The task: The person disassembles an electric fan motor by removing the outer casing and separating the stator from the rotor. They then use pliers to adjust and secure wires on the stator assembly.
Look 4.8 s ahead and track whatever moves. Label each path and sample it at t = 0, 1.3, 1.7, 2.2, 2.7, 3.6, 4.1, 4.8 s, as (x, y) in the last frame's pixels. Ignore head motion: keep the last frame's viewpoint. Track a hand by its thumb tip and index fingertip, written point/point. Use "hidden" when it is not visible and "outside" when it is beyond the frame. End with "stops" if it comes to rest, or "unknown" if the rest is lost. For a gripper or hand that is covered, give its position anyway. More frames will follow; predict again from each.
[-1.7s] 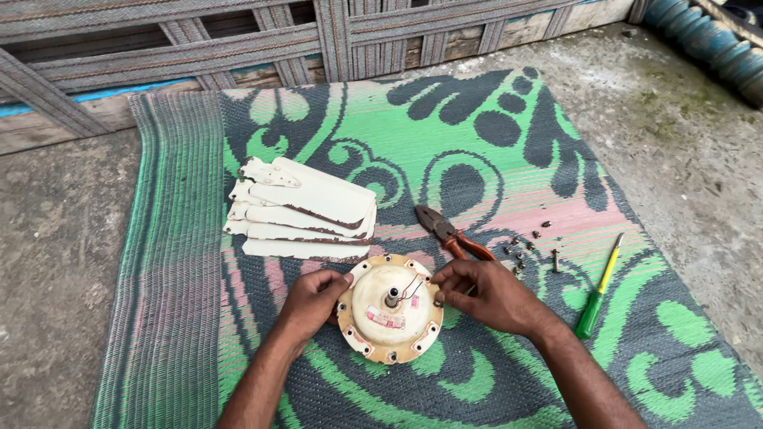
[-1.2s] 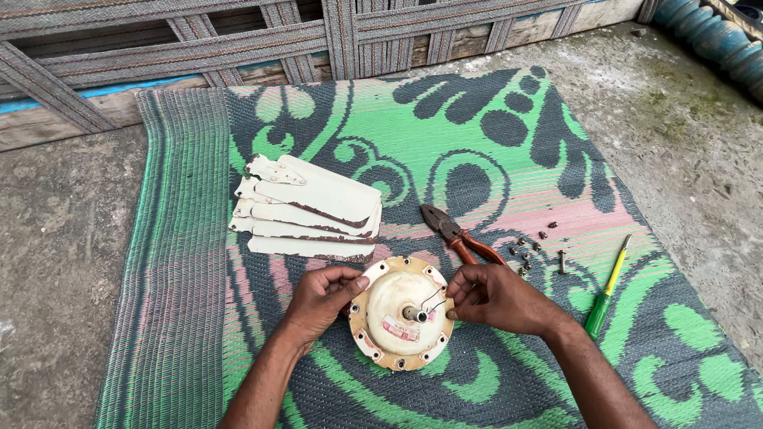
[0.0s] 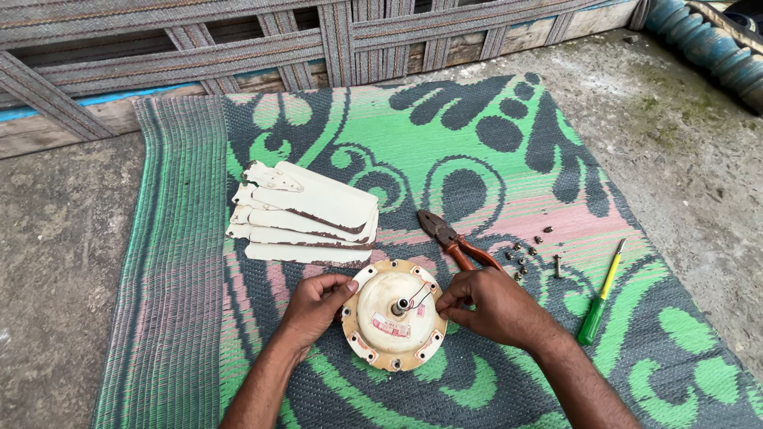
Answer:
left hand: (356, 284)/(360, 287) (356, 283)/(361, 288) (355, 284)/(361, 288) (355, 284)/(361, 289) (354, 283)/(360, 289) (356, 283)/(360, 289) (355, 279)/(358, 285) (371, 278)/(358, 265)
right hand: (447, 318)/(440, 308) (448, 314)/(443, 306) (446, 316)/(448, 308) (442, 316)/(447, 306) (443, 318)/(446, 310) (462, 293)/(448, 278) (499, 303)/(503, 294) (506, 304)/(509, 295)

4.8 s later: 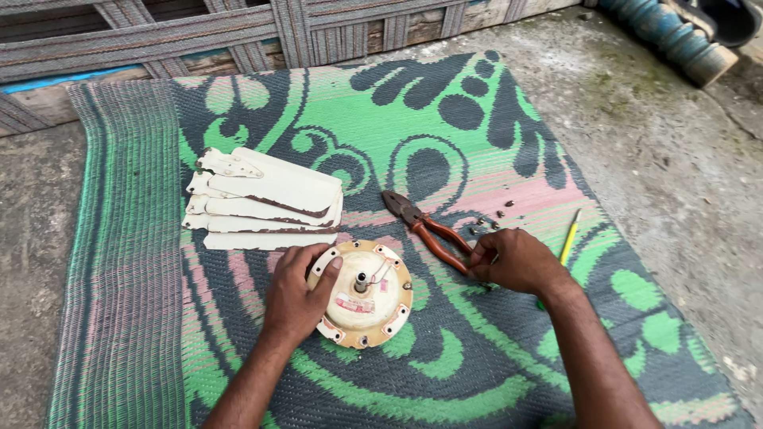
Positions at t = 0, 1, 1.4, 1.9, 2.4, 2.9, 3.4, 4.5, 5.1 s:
round cream fan motor: (361, 293) (365, 286) (368, 286) (373, 281) (373, 281) (373, 281) (373, 281) (361, 288) (372, 294)
small metal bolt: (408, 286) (408, 286) (408, 286) (408, 286) (408, 286) (408, 286) (408, 286) hidden (396, 251)
small metal bolt: hidden (482, 294) (471, 309) (401, 319) (382, 347) (386, 310) (359, 278) (365, 289) (375, 290)
left hand: (338, 258)/(325, 247) (349, 272)/(325, 237) (340, 282)/(331, 240) (393, 340)/(395, 325) (374, 343)/(385, 347) (378, 286)/(393, 297) (347, 266)/(369, 279) (319, 290)/(329, 284) (324, 288)/(332, 292)
right hand: (473, 275)/(476, 266) (490, 296)/(494, 290) (473, 310)/(481, 304) (407, 323)/(412, 309) (398, 375)/(393, 353) (402, 352)/(390, 316) (368, 300)/(359, 273) (376, 298)/(366, 287) (385, 298)/(379, 289)

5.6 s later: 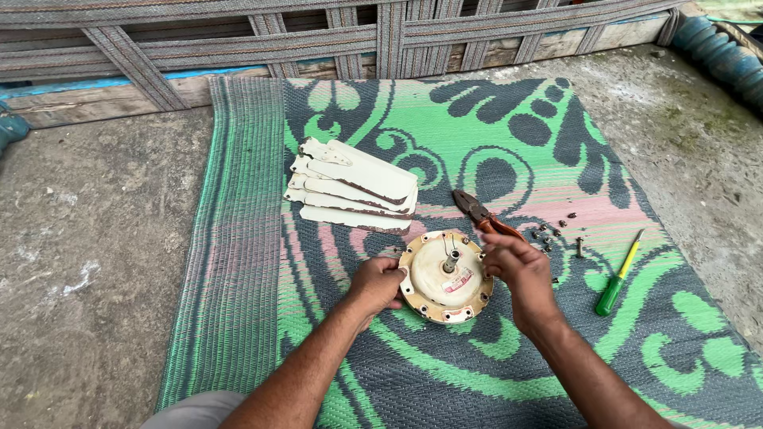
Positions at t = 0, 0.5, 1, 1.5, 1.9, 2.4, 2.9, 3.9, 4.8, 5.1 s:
small metal bolt: (465, 240) (460, 234) (441, 231) stops
small metal bolt: (484, 251) (499, 242) (477, 241) (455, 307) (448, 310) stops
left hand: (403, 271)/(407, 271) (403, 274)/(405, 272) (409, 289)/(411, 292) (409, 284)/(392, 261) (426, 302)/(422, 249) (431, 326)/(427, 247) (429, 324)/(427, 247) unknown
right hand: (493, 252)/(487, 241) (507, 243)/(506, 228) (484, 250)/(478, 242) (461, 317)/(458, 307) (454, 318)/(452, 308) (454, 319)/(451, 304) (455, 318)/(454, 305) (450, 319)/(459, 309) (453, 320)/(450, 305) (455, 321)/(456, 313)

